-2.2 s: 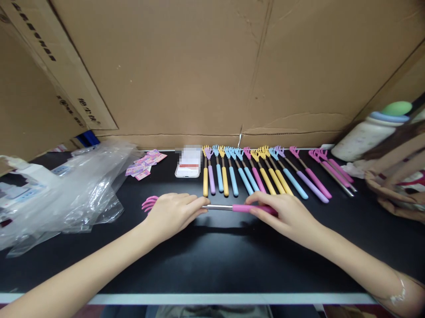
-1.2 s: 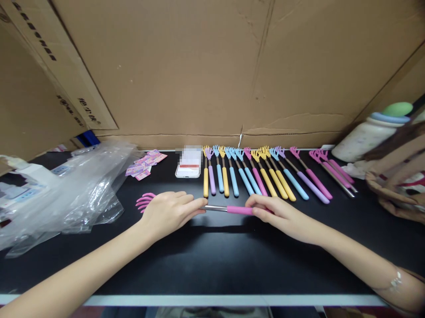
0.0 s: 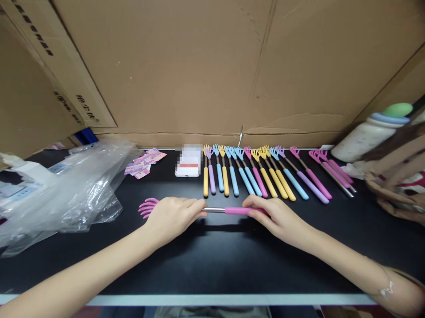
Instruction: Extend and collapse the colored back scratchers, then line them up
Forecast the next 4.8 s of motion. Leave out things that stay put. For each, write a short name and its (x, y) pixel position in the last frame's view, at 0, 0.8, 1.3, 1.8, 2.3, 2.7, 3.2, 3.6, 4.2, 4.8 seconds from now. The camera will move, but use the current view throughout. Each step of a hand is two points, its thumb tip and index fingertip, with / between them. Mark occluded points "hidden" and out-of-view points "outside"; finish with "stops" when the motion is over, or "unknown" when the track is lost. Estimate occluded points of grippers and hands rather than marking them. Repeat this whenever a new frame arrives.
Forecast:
pink telescopic back scratcher: (209, 209) (211, 203) (223, 188) (224, 191) (225, 196) (224, 200) (224, 202) (224, 204) (223, 201) (223, 192)
left hand: (209, 212)/(195, 213) (201, 202)/(203, 196) (181, 175)/(184, 179) (186, 174)/(187, 183) (189, 181)/(189, 190) (183, 181)/(188, 191) (185, 184)/(189, 194) (190, 185)/(192, 195) (189, 182)/(190, 191) (185, 174)/(186, 179)
right hand: (246, 209)/(245, 214) (252, 204)/(247, 202) (259, 189)/(256, 193) (259, 192)/(258, 194) (259, 192)/(260, 196) (260, 189)/(259, 200) (259, 192)/(259, 203) (257, 194)/(260, 206) (257, 190)/(258, 201) (267, 180)/(264, 189)

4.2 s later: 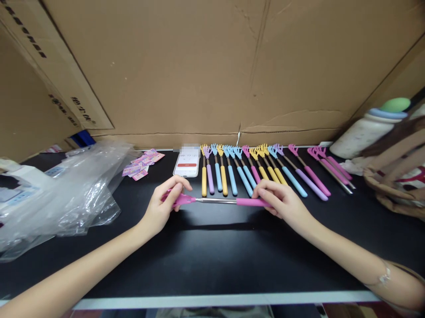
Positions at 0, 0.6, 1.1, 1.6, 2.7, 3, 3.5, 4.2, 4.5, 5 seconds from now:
pink telescopic back scratcher: (221, 201) (221, 191) stops
left hand: (186, 182)/(188, 192) (182, 175)/(184, 180) (186, 176)/(187, 180) (191, 184)/(190, 183) (190, 179)/(186, 189) stops
right hand: (255, 189)/(256, 200) (265, 179)/(262, 188) (272, 171)/(269, 183) (272, 173)/(269, 181) (271, 175)/(271, 185) (270, 176)/(270, 185) stops

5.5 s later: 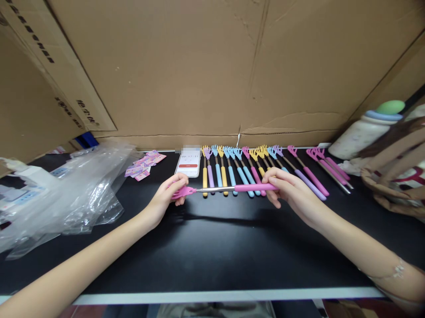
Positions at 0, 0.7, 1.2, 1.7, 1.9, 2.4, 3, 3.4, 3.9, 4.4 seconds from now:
right hand: (266, 176)/(266, 186) (266, 176)/(266, 186) (264, 178)/(264, 187) (262, 181)/(260, 187) (262, 182)/(260, 188) (259, 190)/(256, 192) (254, 201)/(251, 196) stops

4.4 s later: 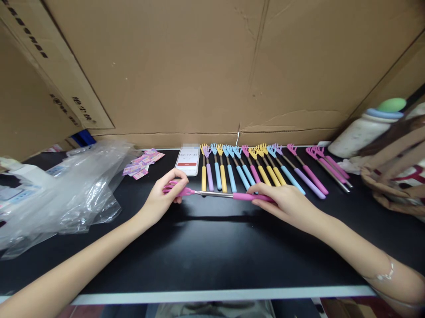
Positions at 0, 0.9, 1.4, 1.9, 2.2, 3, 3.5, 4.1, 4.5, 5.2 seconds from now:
pink telescopic back scratcher: (220, 194) (220, 195) (222, 198) (223, 198) (223, 199) (231, 188) (313, 141) (320, 160) (326, 175) (318, 172)
left hand: (190, 179)/(184, 185) (191, 181)/(185, 185) (193, 184)/(189, 190) (194, 186)/(189, 191) (195, 188)/(191, 194) (193, 187)/(194, 185) (192, 197)/(198, 196) (192, 199)/(197, 200) (191, 199)/(193, 204) (192, 202)/(195, 206)
right hand: (253, 200)/(250, 196) (253, 201)/(250, 197) (251, 206)/(247, 201) (250, 203)/(247, 198) (251, 203)/(247, 199) (261, 192)/(257, 186) (322, 148)/(332, 150) unknown

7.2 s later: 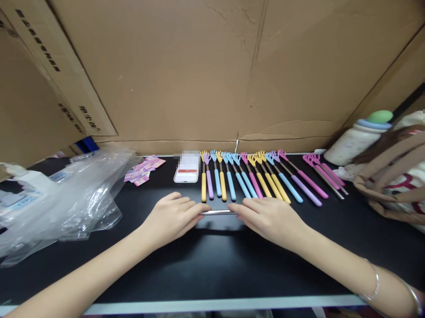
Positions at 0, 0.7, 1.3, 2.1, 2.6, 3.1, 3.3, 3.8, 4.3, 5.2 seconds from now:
pink telescopic back scratcher: (219, 212) (230, 193) (224, 190) (219, 201) (218, 217) (221, 218) (222, 198) (224, 195) (225, 201) (221, 219)
left hand: (202, 212)/(208, 209) (153, 197)/(147, 196) (130, 189)/(124, 186) (176, 202)/(172, 202) (199, 218)/(189, 219) (182, 216)/(173, 216) (133, 199)/(127, 200) (129, 197)/(127, 196) (165, 203)/(162, 203) (197, 216)/(188, 216)
right hand: (240, 210)/(234, 207) (308, 188)/(306, 185) (321, 194)/(318, 189) (270, 204)/(271, 204) (244, 219)/(248, 218) (260, 216)/(261, 217) (310, 196)/(308, 196) (323, 199)/(321, 197) (292, 204)/(287, 201) (246, 218)/(249, 220)

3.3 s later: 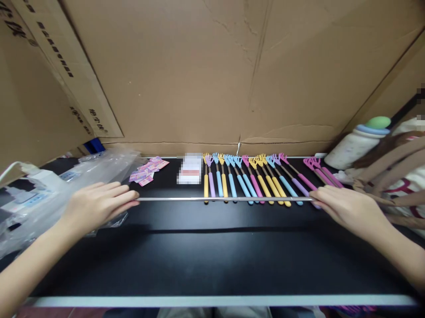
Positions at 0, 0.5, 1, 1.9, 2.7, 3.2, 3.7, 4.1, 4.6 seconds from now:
pink telescopic back scratcher: (224, 199) (226, 196) (227, 202) (223, 219) (234, 199) (234, 203) (229, 190) (225, 189) (231, 201)
left hand: (139, 198)/(133, 199) (135, 196)/(133, 195) (169, 202)/(166, 202) (201, 215)/(191, 215) (122, 196)/(121, 196) (105, 190)/(102, 193) (102, 173)/(94, 177) (143, 180)/(134, 177) (165, 191)/(158, 185)
right hand: (310, 198)/(308, 198) (322, 202)/(321, 200) (291, 206)/(287, 203) (248, 218)/(250, 220) (350, 204)/(347, 201) unknown

